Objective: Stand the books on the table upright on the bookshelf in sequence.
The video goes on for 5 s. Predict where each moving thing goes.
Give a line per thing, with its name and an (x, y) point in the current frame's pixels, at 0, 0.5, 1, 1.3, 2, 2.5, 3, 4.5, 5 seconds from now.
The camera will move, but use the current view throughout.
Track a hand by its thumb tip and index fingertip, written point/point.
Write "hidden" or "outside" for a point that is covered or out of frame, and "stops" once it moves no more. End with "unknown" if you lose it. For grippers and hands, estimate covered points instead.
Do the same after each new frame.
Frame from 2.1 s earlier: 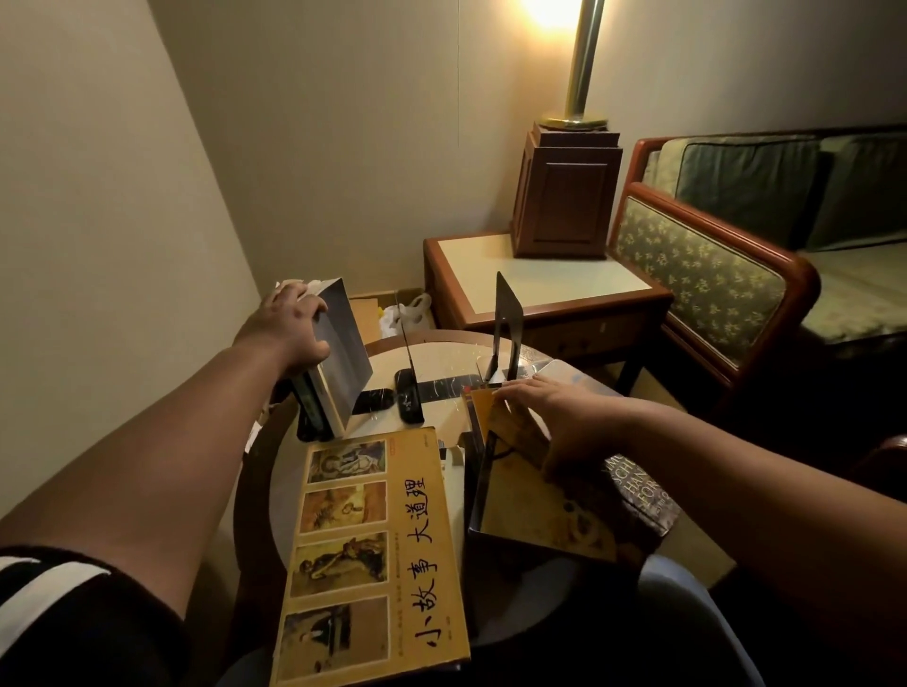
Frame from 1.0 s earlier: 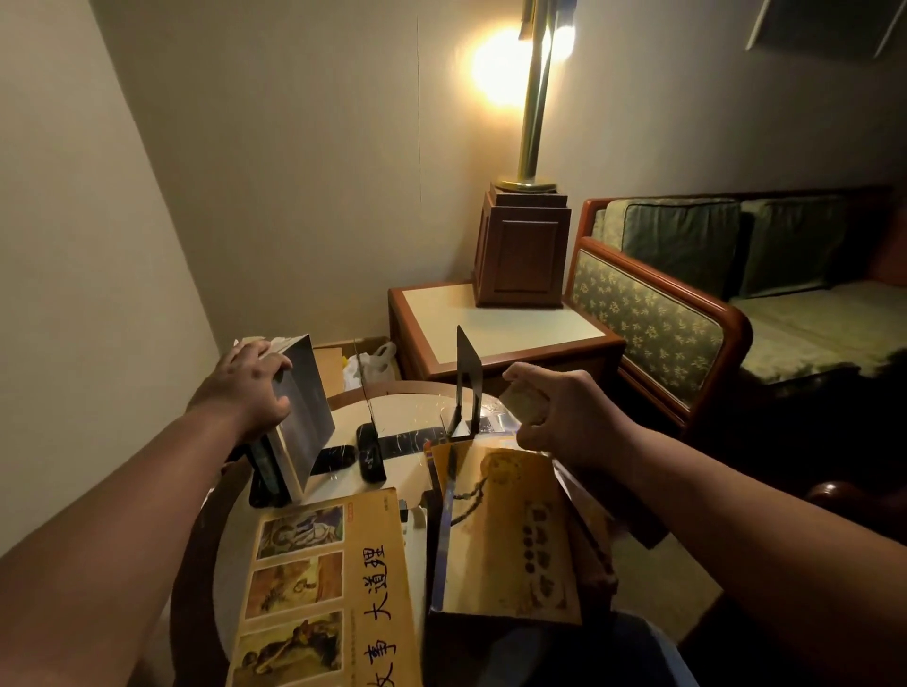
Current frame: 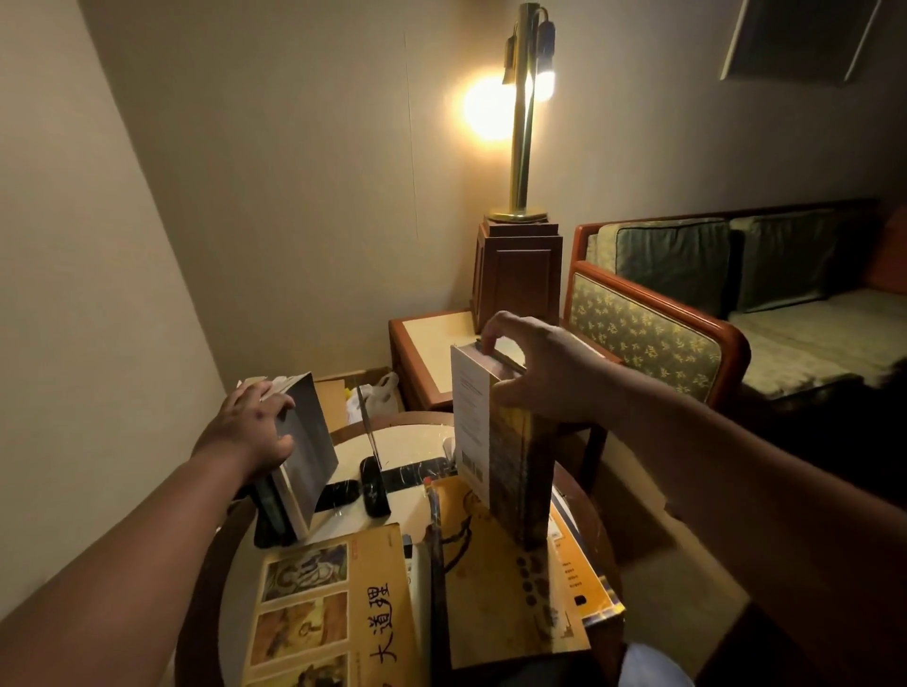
thick brown and white book: (502, 442) (472, 428) (339, 339) (324, 385) (314, 465) (303, 458) (290, 457) (304, 478) (304, 478)
yellow book with branch drawing and dark blue spine: (503, 569) (503, 569) (503, 569) (503, 569) (503, 569) (503, 569) (503, 569) (556, 528) (542, 542)
left hand: (286, 438)/(290, 407) (286, 437)/(291, 406) (283, 440)/(290, 405) (289, 445)/(293, 384) (298, 423)/(284, 382) (295, 457)/(277, 384) (300, 463)/(283, 380) (316, 459)/(307, 397) (316, 455)/(305, 395)
right hand: (487, 386)/(483, 350) (458, 370)/(448, 350) (334, 270)/(336, 247) (311, 329)/(315, 303) (294, 394)/(299, 371) (315, 419)/(301, 443) (302, 432)/(297, 468) (499, 585)/(473, 510) (460, 550)/(444, 494)

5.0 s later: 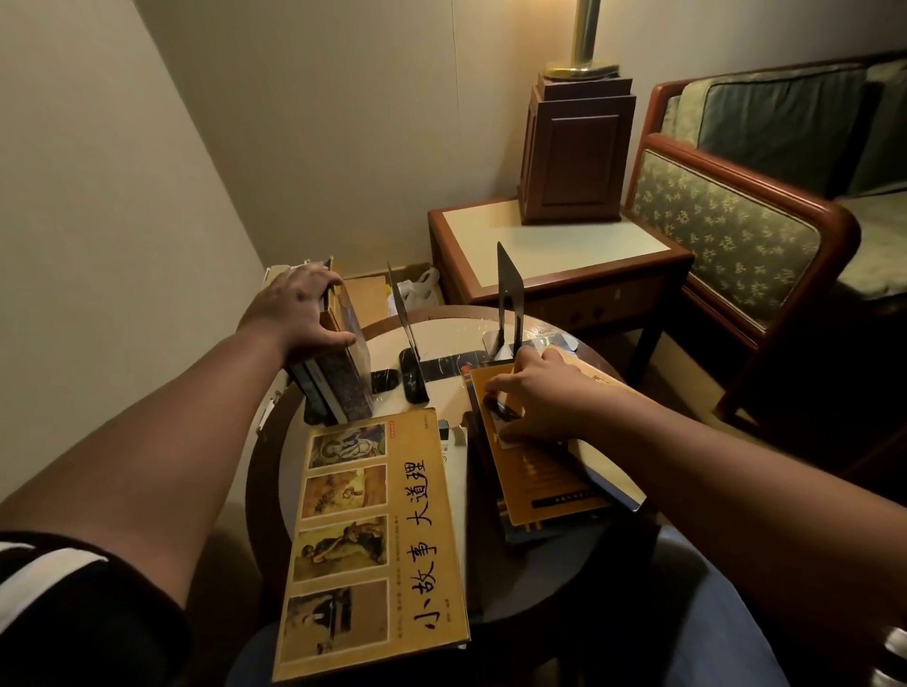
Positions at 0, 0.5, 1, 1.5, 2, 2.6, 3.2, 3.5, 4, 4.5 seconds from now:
yellow book with branch drawing and dark blue spine: (581, 432) (575, 426) (549, 358) (511, 324) (520, 331) (383, 175) (350, 304) (353, 343) stops
left hand: (352, 340)/(338, 281) (354, 337)/(339, 280) (357, 334)/(341, 279) (357, 335)/(342, 279) (356, 335)/(341, 279) (356, 337)/(341, 279) (362, 334)/(345, 272) (320, 293)/(330, 261) (347, 340)/(339, 274) (354, 341)/(349, 273)
right hand: (496, 434)/(481, 383) (506, 434)/(479, 392) (484, 314)/(484, 276) (523, 260)/(532, 242) (533, 275)/(506, 256) (404, 120)/(399, 80) (337, 254)/(331, 253) (346, 293)/(334, 262) (354, 309)/(344, 325) (348, 335)/(358, 348)

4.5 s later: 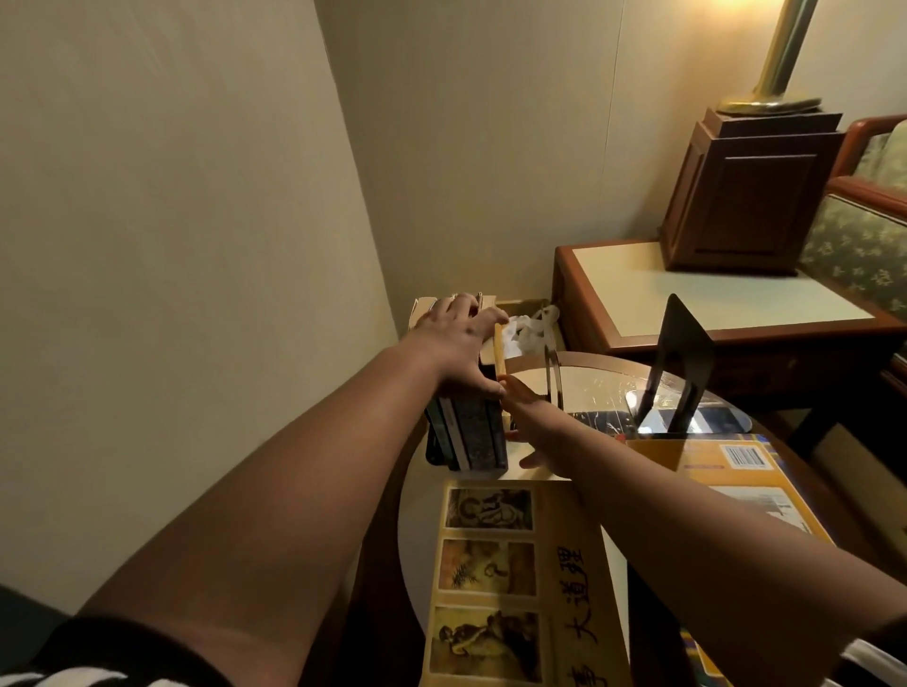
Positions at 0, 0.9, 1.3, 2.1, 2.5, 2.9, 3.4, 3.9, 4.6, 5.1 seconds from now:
yellow book with branch drawing and dark blue spine: (496, 394) (520, 399) stops
orange book with black spine: (744, 517) (738, 561) (783, 588) (787, 582) (777, 576) (763, 582) (789, 577) (801, 525) (826, 419) (785, 453)
right hand: (494, 380)/(496, 392) (635, 489)/(653, 442) (675, 541)/(686, 467) (746, 504)/(745, 440) (717, 494)/(707, 419) (642, 483)/(648, 430) (657, 551)/(614, 483) (722, 515)/(687, 432) (786, 325)/(822, 236) (790, 355)/(823, 311)

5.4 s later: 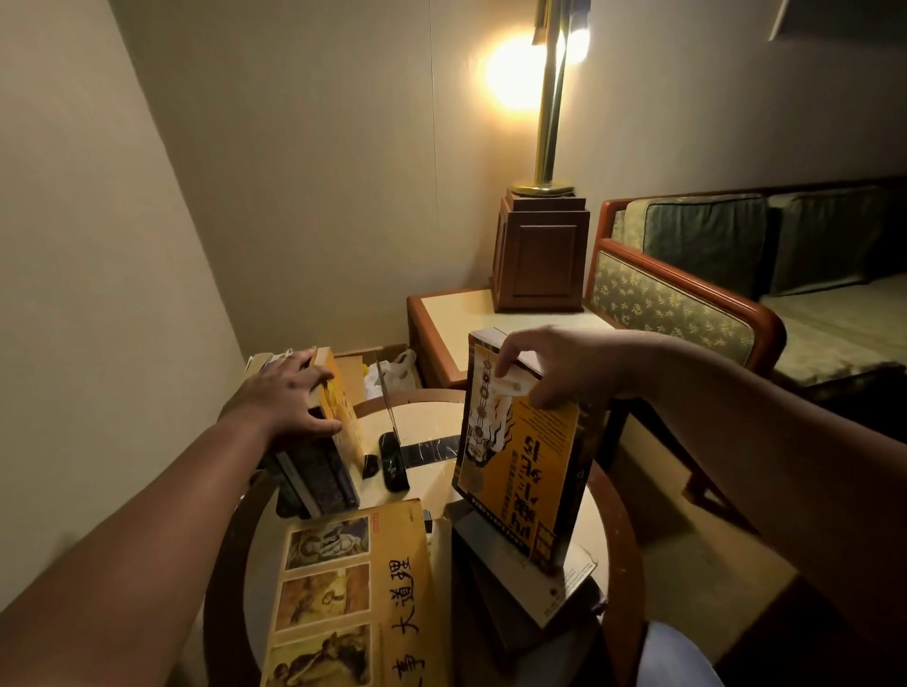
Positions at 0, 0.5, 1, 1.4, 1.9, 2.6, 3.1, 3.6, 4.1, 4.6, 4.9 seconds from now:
orange book with black spine: (527, 446) (489, 420) (380, 302) (365, 368) (358, 418) (349, 421) stops
small light blue and white book: (531, 574) (531, 574) (531, 574) (531, 574) (531, 574) (531, 574) (531, 574) (531, 574) (531, 574) (535, 543) (542, 540)
left hand: (341, 426)/(332, 371) (341, 427)/(333, 371) (344, 431)/(336, 369) (346, 429)/(334, 364) (348, 433)/(336, 358) (342, 424)/(328, 347) (346, 431)/(320, 352) (351, 421)/(335, 346) stops
right hand: (529, 404)/(500, 377) (484, 370)/(450, 326) (365, 227)/(366, 206) (342, 304)/(345, 284) (330, 352)/(325, 318) (352, 386)/(340, 386) (353, 416)/(339, 444) (346, 420)/(344, 442) (429, 435)/(412, 452) (491, 571)/(480, 500) (526, 555)/(520, 490)

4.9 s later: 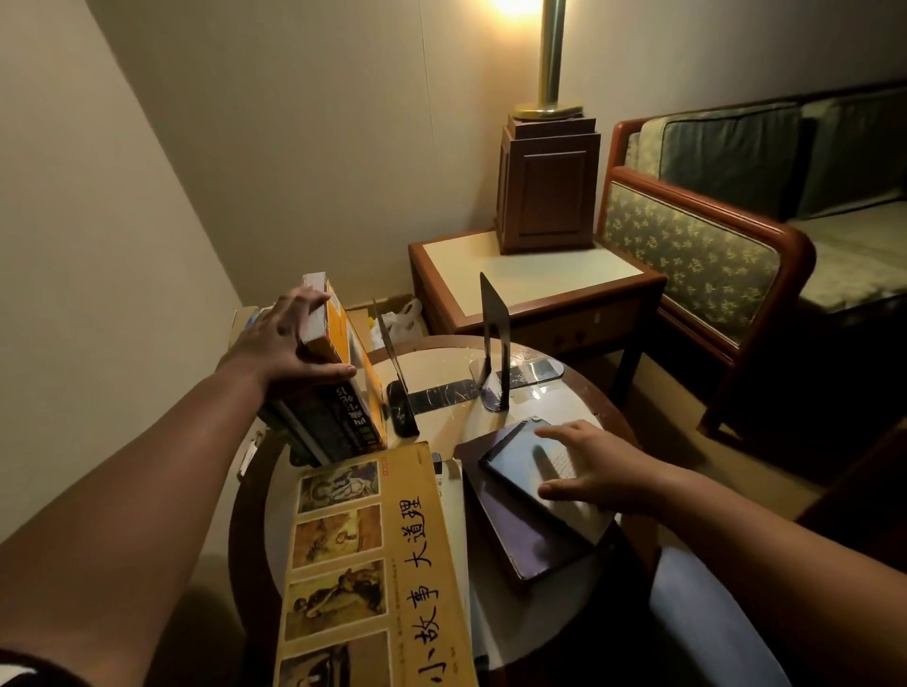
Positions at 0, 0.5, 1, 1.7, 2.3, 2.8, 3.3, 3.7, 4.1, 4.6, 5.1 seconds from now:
small light blue and white book: (553, 475) (563, 459) (571, 446) (512, 424) (437, 364) (360, 302) (335, 252) (351, 342) (357, 392) (365, 389) (369, 389)
left hand: (356, 374)/(331, 294) (353, 372)/(329, 292) (351, 372)/(326, 293) (353, 369)/(329, 291) (355, 371)/(327, 293) (352, 373)/(326, 292) (352, 371)/(321, 286) (335, 383)/(320, 293) (342, 386)/(318, 293) stops
right hand: (538, 490)/(530, 428) (548, 471)/(550, 417) (531, 446)/(512, 404) (534, 387)/(544, 365) (460, 359)/(441, 308) (370, 319)/(353, 270) (348, 274)/(339, 224) (345, 348)/(332, 318) (348, 393)/(343, 368) (365, 431)/(361, 391) (381, 422)/(379, 389)

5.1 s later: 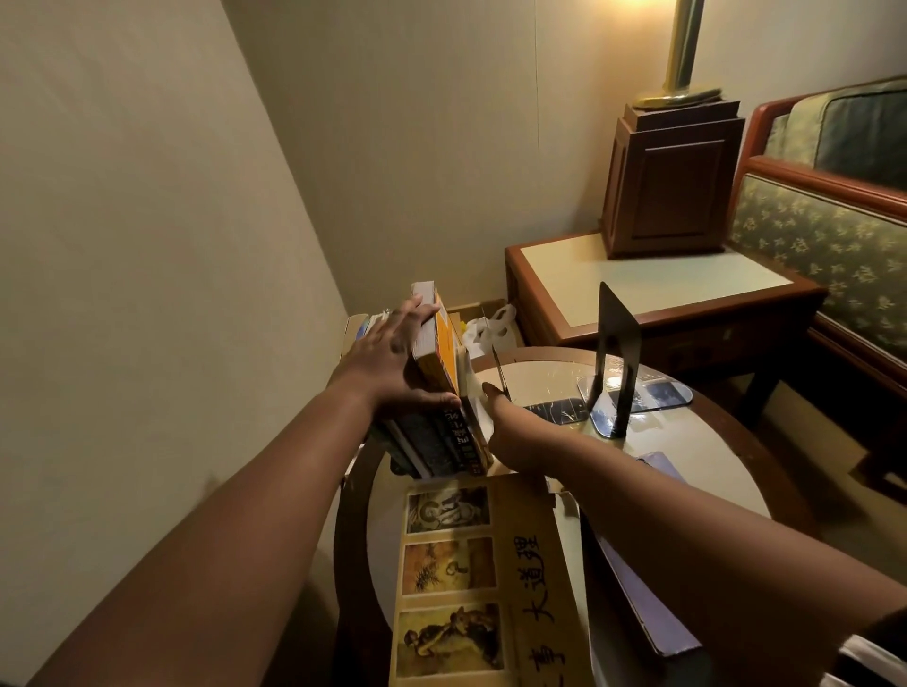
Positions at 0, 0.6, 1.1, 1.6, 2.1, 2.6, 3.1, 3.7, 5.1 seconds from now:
small dark book with Buddha cover: (646, 527) (642, 513) (679, 522) (663, 441) (631, 434) (494, 321) (477, 378) (477, 415) (487, 419)
large yellow book with four pictures: (483, 593) (483, 593) (483, 593) (483, 593) (483, 593) (483, 593) (483, 593) (483, 593) (512, 604)
right hand: (489, 443)/(485, 405) (626, 562)/(608, 499) (674, 545)/(612, 491) (677, 470)/(675, 398) (642, 480)/(650, 412) (493, 373)/(497, 303) (460, 402)/(470, 338) (480, 443)/(473, 402) (549, 539)/(532, 463)

